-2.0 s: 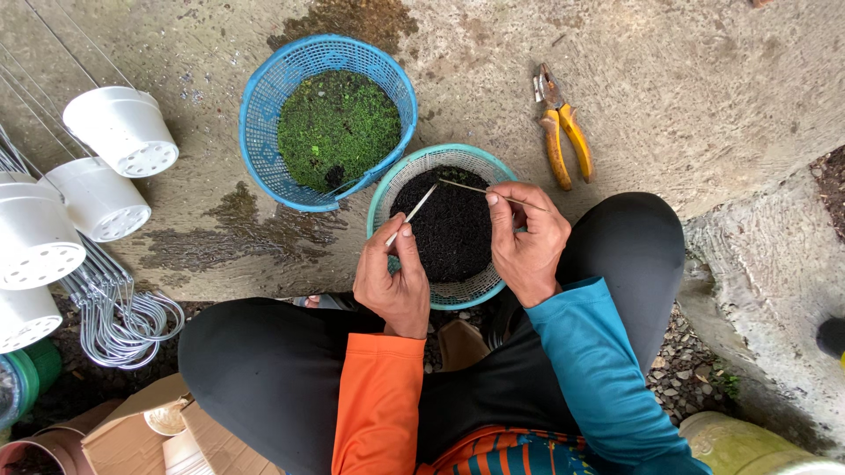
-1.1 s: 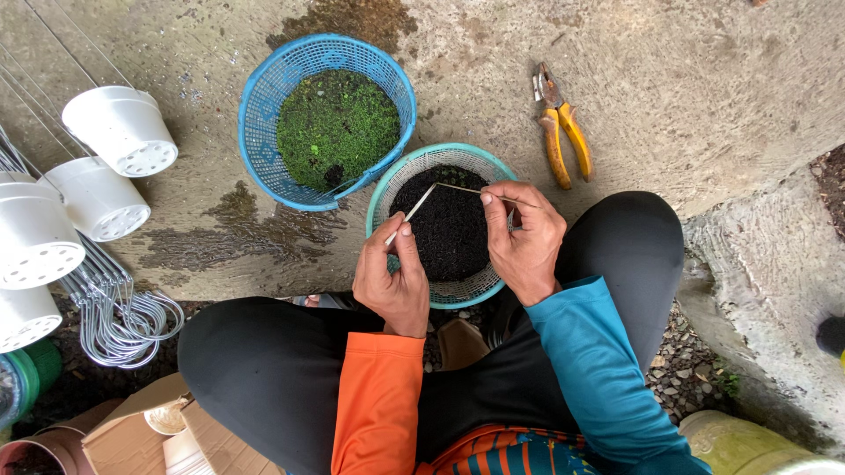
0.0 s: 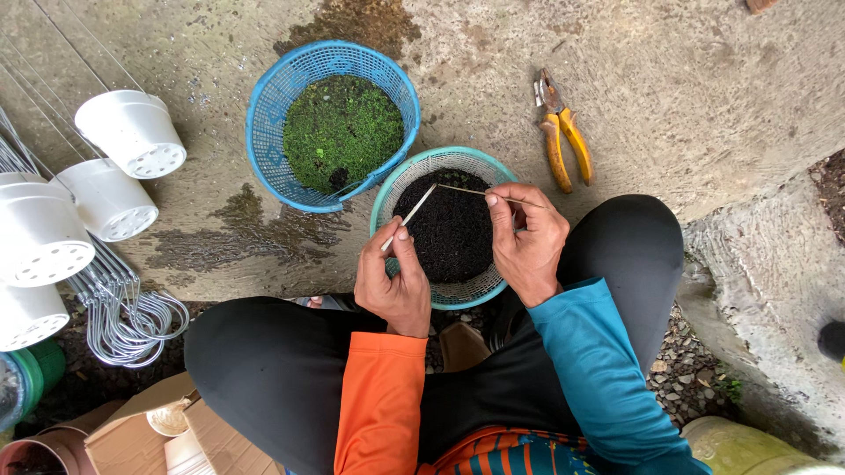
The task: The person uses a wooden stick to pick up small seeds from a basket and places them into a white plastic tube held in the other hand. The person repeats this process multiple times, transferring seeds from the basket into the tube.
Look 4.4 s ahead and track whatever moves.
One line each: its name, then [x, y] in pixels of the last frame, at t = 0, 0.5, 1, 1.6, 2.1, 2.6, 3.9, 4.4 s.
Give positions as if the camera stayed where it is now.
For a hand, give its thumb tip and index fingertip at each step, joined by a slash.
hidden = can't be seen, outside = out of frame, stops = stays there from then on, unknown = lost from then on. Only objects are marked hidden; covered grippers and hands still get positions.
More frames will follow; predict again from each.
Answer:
white plastic stick: [409, 216] [415, 217] [421, 216] [420, 216] [401, 235] [248, 132] [264, 140] [265, 141]
thin wooden stick: [491, 195] [494, 195] [494, 195] [494, 194] [540, 194] [413, 119] [373, 124] [373, 134]
left hand: [400, 229]/[394, 221] [408, 228]/[401, 223] [418, 226]/[411, 219] [415, 227]/[409, 219] [394, 246]/[383, 240] [223, 123]/[221, 121] [259, 129]/[252, 129] [259, 131]/[250, 127]
right hand: [492, 193]/[495, 190] [493, 192]/[496, 190] [491, 192]/[494, 189] [495, 191]/[498, 188] [524, 189]/[529, 184] [413, 119]/[418, 113] [370, 124]/[372, 119] [373, 133]/[371, 127]

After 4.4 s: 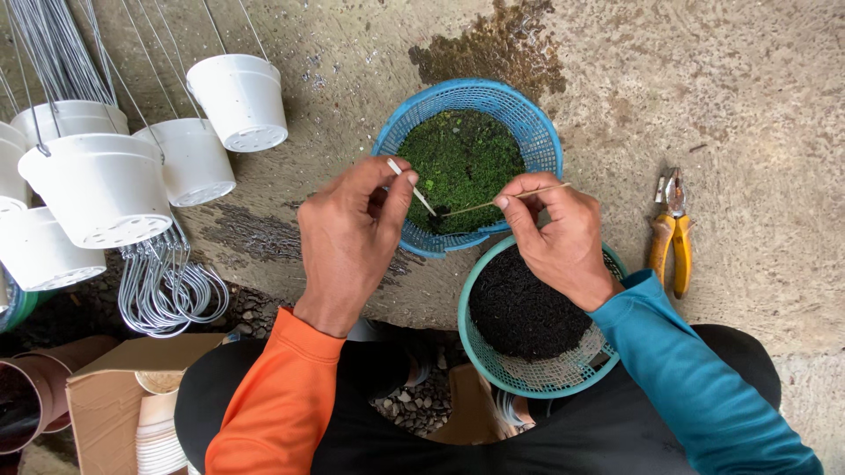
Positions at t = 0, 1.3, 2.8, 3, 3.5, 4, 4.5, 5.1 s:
left hand: [410, 175]/[401, 167] [423, 180]/[412, 173] [426, 188]/[417, 180] [425, 191]/[416, 181] [422, 195]/[410, 186] [421, 181]/[411, 173] [433, 185]/[422, 176] [433, 186]/[422, 178]
right hand: [506, 198]/[507, 192] [513, 191]/[517, 187] [507, 201]/[514, 195] [506, 202]/[512, 196] [495, 213]/[498, 208] [506, 202]/[510, 198] stops

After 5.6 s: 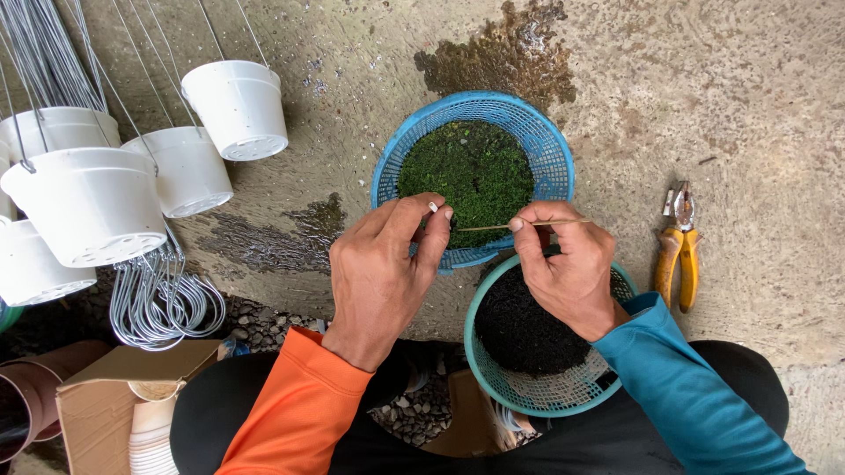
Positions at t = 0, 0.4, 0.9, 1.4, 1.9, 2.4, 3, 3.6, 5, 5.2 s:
white plastic stick: [434, 210] [436, 213] [436, 212] [452, 220] [562, 315] [557, 307] [577, 305] [558, 293] [567, 295] [570, 299]
thin wooden stick: [523, 224] [523, 224] [524, 220] [611, 236] [673, 342] [636, 334] [655, 338] [638, 320] [631, 305] [635, 307]
left hand: [445, 213]/[433, 205] [443, 212]/[431, 206] [441, 211]/[429, 200] [445, 212]/[435, 211] [546, 314]/[542, 300] [547, 310]/[543, 296] [569, 303]/[564, 290] [554, 294]/[546, 283] [567, 300]/[563, 288] [569, 302]/[565, 293]
right hand: [517, 220]/[523, 218] [517, 218]/[521, 214] [522, 216]/[527, 212] [615, 229]/[626, 225] [683, 345]/[691, 343] [638, 333]/[641, 332] [659, 338]/[661, 337] [634, 316]/[640, 319] [624, 301]/[627, 305] [627, 302]/[631, 305]

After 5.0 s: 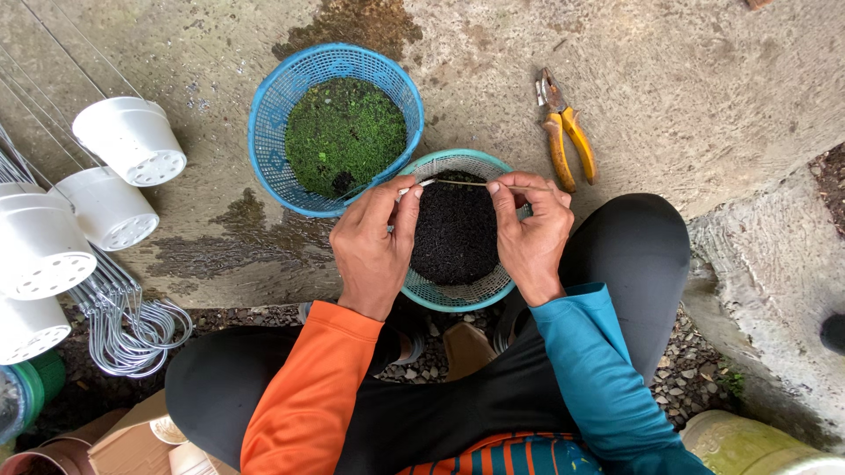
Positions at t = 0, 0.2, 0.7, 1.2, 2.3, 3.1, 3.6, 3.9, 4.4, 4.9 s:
white plastic stick: [416, 186] [417, 187] [418, 187] [414, 185] [268, 157] stops
thin wooden stick: [500, 186] [503, 186] [500, 187] [503, 187] [419, 121] [380, 137] [387, 138] [383, 145] [381, 147] [377, 148]
left hand: [417, 190]/[410, 181] [417, 190]/[411, 184] [418, 190]/[411, 182] [412, 188]/[405, 184] [246, 148]/[244, 150] [268, 154]/[258, 147] [266, 154]/[257, 145] [272, 156]/[263, 146] stops
right hand: [493, 184]/[497, 187] [494, 184]/[500, 186] [491, 184]/[495, 188] [494, 184]/[499, 186] [429, 119]/[434, 113] [379, 137]/[377, 132] [382, 139]/[384, 133] [378, 145]/[380, 139] [376, 146]/[377, 142] [375, 147]/[372, 143]

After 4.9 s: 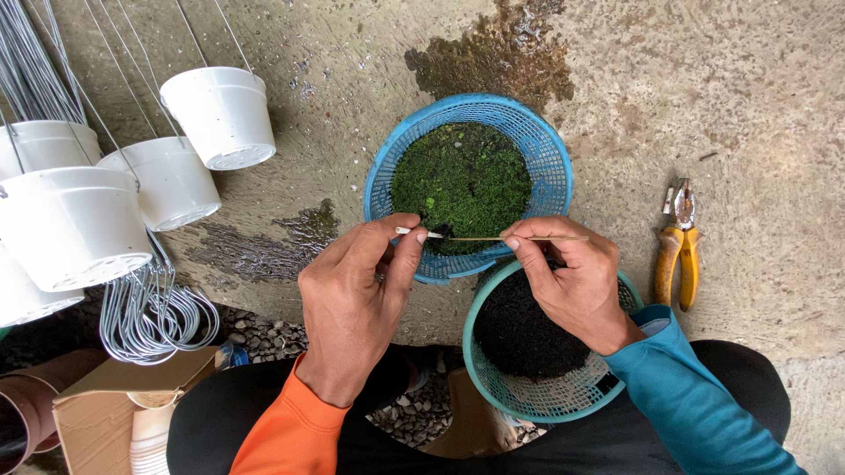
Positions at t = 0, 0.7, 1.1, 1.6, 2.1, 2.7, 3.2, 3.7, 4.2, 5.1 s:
white plastic stick: [419, 232] [420, 235] [423, 233] [536, 308] [563, 317] [567, 319] [573, 317] [578, 320] [575, 321] [572, 325]
thin wooden stick: [518, 239] [522, 236] [578, 252] [709, 358] [634, 349] [629, 346] [628, 343] [632, 343] [632, 342] [638, 337]
left hand: [420, 234]/[412, 220] [420, 237]/[410, 223] [418, 233]/[406, 227] [522, 308]/[519, 296] [560, 321]/[557, 312] [566, 321]/[559, 314] [575, 322]/[569, 310] [579, 325]/[575, 313] [578, 327]/[577, 313] [572, 329]/[569, 318]
right hand: [516, 237]/[514, 231] [523, 234]/[522, 228] [577, 251]/[580, 245] [710, 356]/[727, 359] [627, 346]/[638, 344] [620, 340]/[628, 338] [614, 336]/[623, 333] [626, 335]/[633, 337] [623, 334]/[633, 335] [633, 331]/[640, 331]

